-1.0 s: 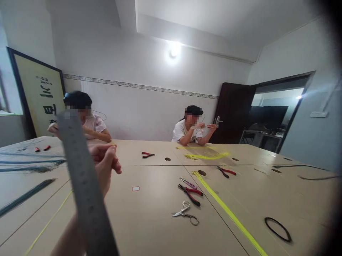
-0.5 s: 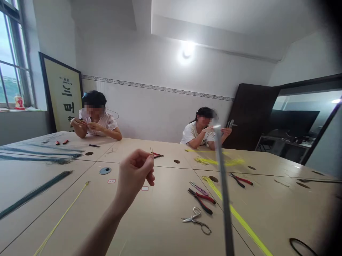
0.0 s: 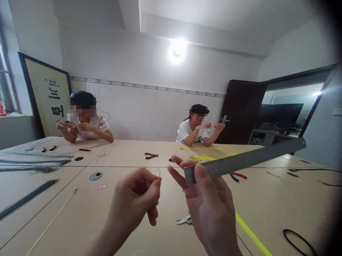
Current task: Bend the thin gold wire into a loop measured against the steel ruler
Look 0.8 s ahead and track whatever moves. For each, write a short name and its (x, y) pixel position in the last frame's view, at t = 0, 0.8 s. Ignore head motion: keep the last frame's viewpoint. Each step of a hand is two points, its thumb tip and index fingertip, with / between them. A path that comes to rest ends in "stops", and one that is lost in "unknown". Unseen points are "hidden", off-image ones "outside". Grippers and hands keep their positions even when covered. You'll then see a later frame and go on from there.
steel ruler: (246, 160) (226, 162)
thin gold wire loop with yellow tip: (159, 174) (171, 176)
left hand: (160, 181)/(154, 193) (168, 175)/(168, 189)
right hand: (199, 165)/(188, 166) (179, 167)/(171, 168)

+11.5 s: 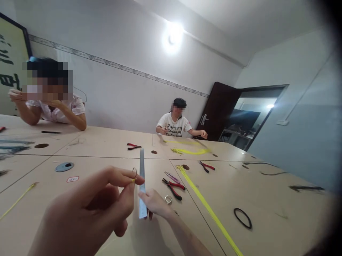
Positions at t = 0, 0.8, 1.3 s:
steel ruler: (142, 185) (140, 207) (130, 225)
right hand: (135, 190)/(136, 204) (135, 207)/(139, 214) (152, 174)/(150, 173)

